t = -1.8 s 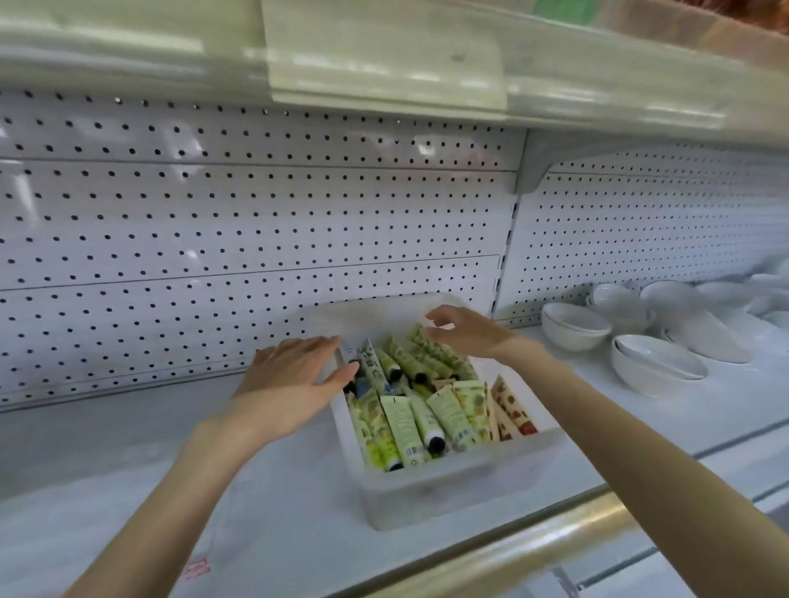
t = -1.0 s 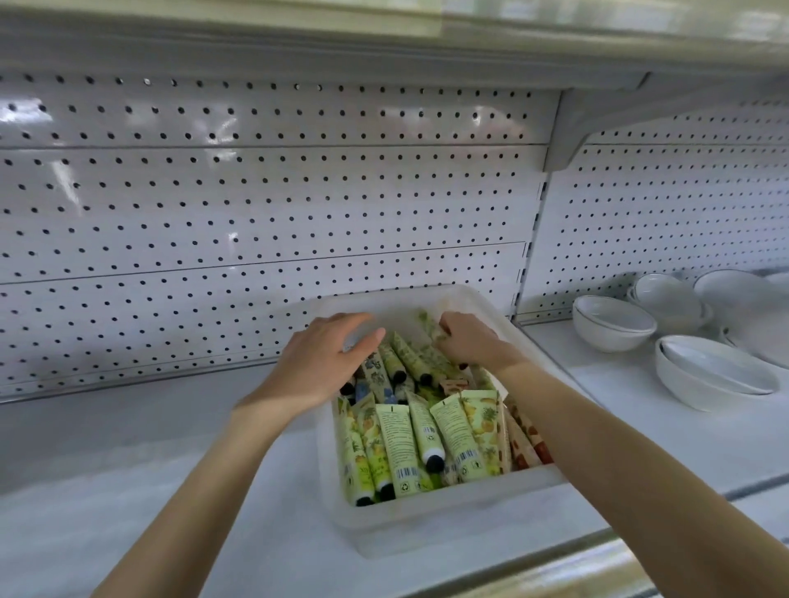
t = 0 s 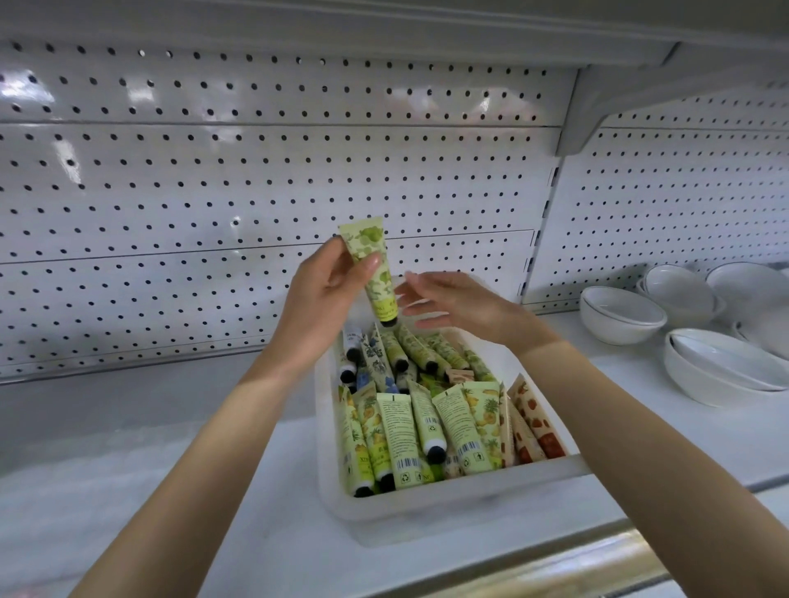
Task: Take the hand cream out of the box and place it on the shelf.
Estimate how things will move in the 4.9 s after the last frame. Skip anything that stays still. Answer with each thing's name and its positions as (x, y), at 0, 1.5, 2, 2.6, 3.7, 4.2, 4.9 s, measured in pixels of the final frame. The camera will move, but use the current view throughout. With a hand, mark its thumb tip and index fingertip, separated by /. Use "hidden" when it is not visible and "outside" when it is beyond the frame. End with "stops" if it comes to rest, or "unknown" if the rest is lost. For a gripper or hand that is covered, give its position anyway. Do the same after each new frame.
green floral hand cream tube: (372, 269) (244, 377) (82, 585) outside outside outside outside
green floral hand cream tube: hidden (322, 335) (194, 529) outside outside outside outside
left hand: (379, 253)/(385, 243) (243, 381)/(264, 341) outside/(124, 510) outside outside outside outside
right hand: (406, 281)/(393, 296) (303, 354)/(309, 327) (167, 579)/(188, 502) outside outside outside outside

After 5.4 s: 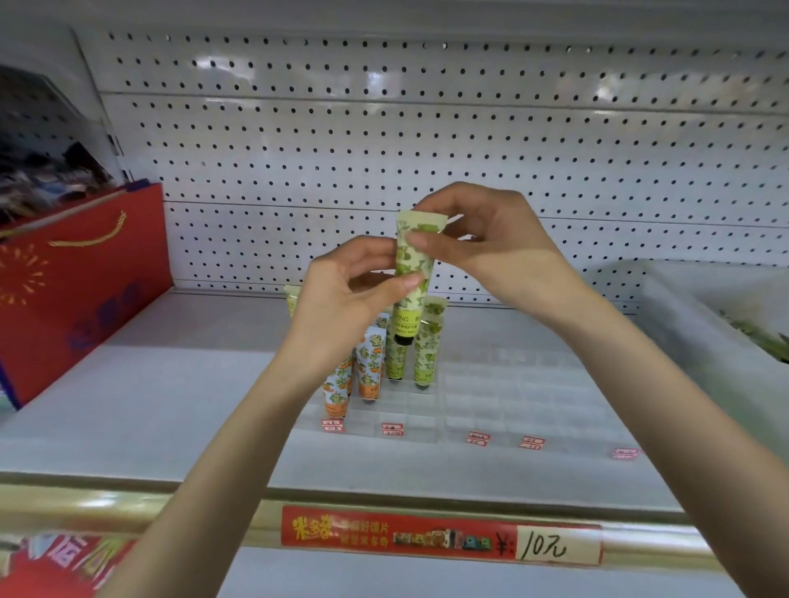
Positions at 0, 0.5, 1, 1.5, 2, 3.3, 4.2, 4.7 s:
green floral hand cream tube: (413, 275) (404, 249) (404, 295) (403, 301) stops
pale blue hand cream tube: hidden (347, 302) (347, 302) (347, 302) (347, 302) (349, 298) (373, 302) (374, 303)
left hand: (422, 275)/(417, 249) (338, 308)/(312, 275) (317, 335)/(296, 304) (320, 335)/(300, 305) (319, 339)/(300, 309) (279, 341)/(273, 308) (306, 369)/(286, 340) (294, 373)/(283, 334)
right hand: (403, 238)/(409, 222) (399, 222)/(408, 220) (395, 275)/(403, 275) (392, 292)/(401, 293) (392, 282)/(398, 286) (341, 277)/(353, 293) (370, 295)/(368, 292) (376, 272)/(375, 273)

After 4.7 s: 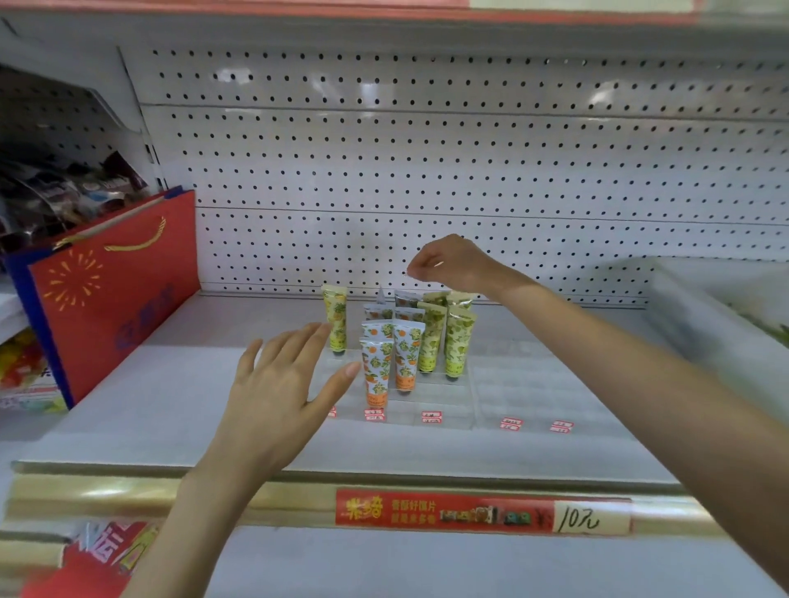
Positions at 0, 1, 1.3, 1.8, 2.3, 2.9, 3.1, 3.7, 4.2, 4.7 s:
green floral hand cream tube: hidden hidden hidden hidden (753, 325) (751, 302) (768, 259) (785, 258) (770, 269) (760, 275)
green floral hand cream tube: hidden hidden hidden hidden hidden hidden hidden hidden (753, 322) (788, 265)
left hand: (355, 362)/(330, 329) outside/(670, 306) outside/(756, 310) outside/(769, 272) outside/(757, 273) outside/(752, 254) (785, 265)/(748, 251) outside (775, 250)/(777, 251) (771, 268)/(774, 262)
right hand: (409, 270)/(407, 272) outside outside outside (765, 323)/(758, 327) (785, 315)/(772, 304) (781, 279)/(780, 264) (779, 265)/(762, 286) (748, 334)/(750, 331) (767, 269)/(760, 263)

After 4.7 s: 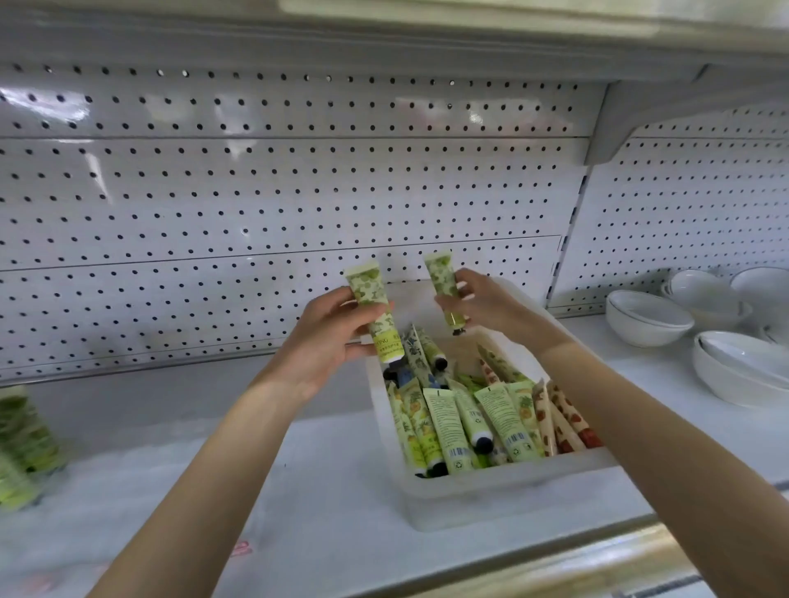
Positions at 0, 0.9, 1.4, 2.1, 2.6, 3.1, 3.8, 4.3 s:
green floral hand cream tube: (376, 316) (275, 404) outside outside outside outside outside outside
green floral hand cream tube: (446, 291) (357, 387) (160, 499) outside outside outside outside outside
left hand: (383, 307)/(390, 298) (283, 386)/(290, 374) outside/(21, 554) outside outside outside outside outside
right hand: (435, 296)/(441, 287) (337, 390)/(345, 362) (104, 531)/(144, 478) outside outside outside outside outside

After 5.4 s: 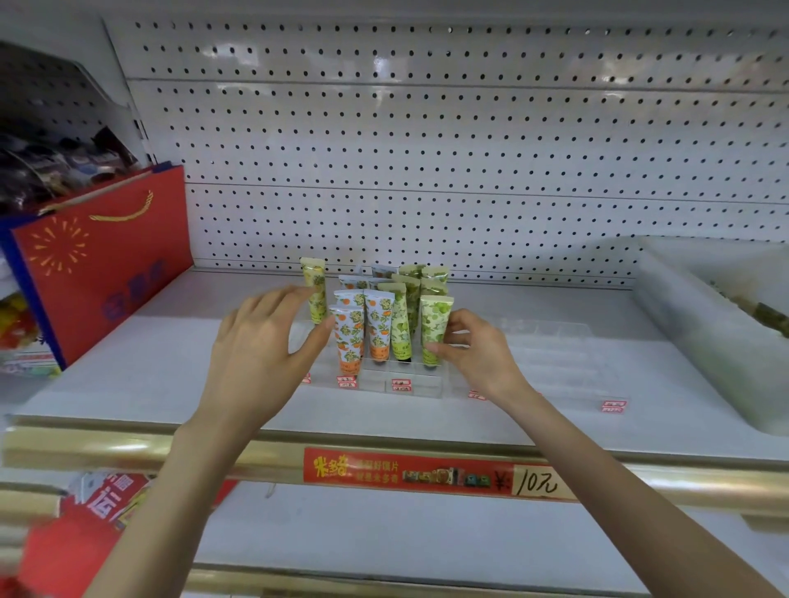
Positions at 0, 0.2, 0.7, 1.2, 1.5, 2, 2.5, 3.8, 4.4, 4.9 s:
green floral hand cream tube: hidden hidden hidden hidden hidden hidden outside outside (750, 224) (730, 235)
green floral hand cream tube: hidden hidden hidden hidden hidden (729, 302) (729, 302) (729, 302) (729, 302) (731, 283)
left hand: (331, 317)/(311, 295) (322, 323)/(303, 296) (376, 312)/(348, 262) (616, 334)/(552, 280) (752, 352)/(651, 313) (752, 315)/(663, 283) (750, 273)/(714, 238) outside/(787, 255) (765, 241)/(754, 227) (744, 246)/(754, 231)
right hand: (426, 343)/(435, 326) (429, 345)/(440, 327) (509, 334)/(527, 289) (762, 369)/(726, 304) outside outside outside outside/(785, 239) (720, 282)/(712, 277) (721, 287)/(718, 289)

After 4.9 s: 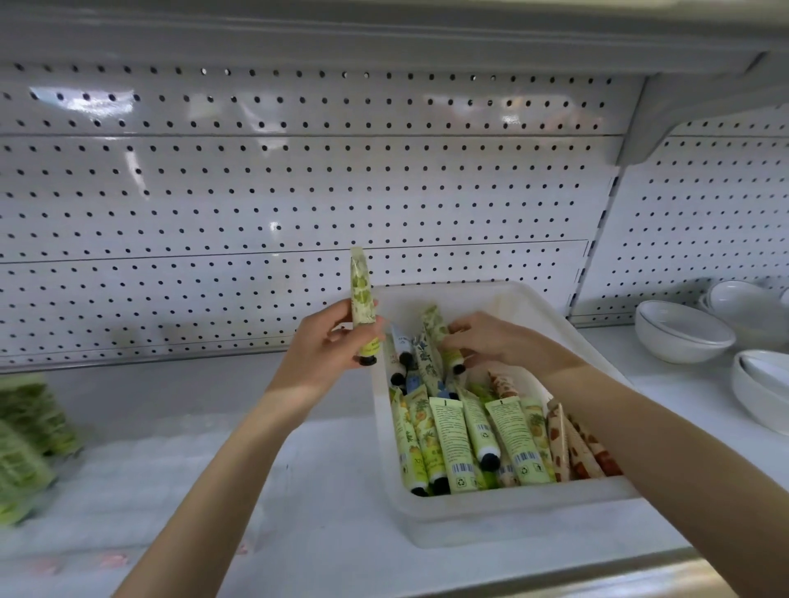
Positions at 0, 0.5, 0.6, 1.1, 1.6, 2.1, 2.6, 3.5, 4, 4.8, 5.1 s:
green floral hand cream tube: (364, 306) (335, 302) (335, 314) (207, 494) outside outside outside outside outside outside outside
green floral hand cream tube: (443, 339) (404, 302) (398, 316) (334, 510) outside outside outside outside hidden hidden hidden
left hand: (378, 318)/(383, 300) (347, 310)/(347, 295) (348, 323)/(348, 306) (223, 516)/(227, 468) outside outside outside outside outside outside outside
right hand: (437, 344)/(439, 345) (400, 308)/(404, 309) (391, 324)/(395, 312) (335, 484)/(339, 448) outside outside outside outside outside outside outside

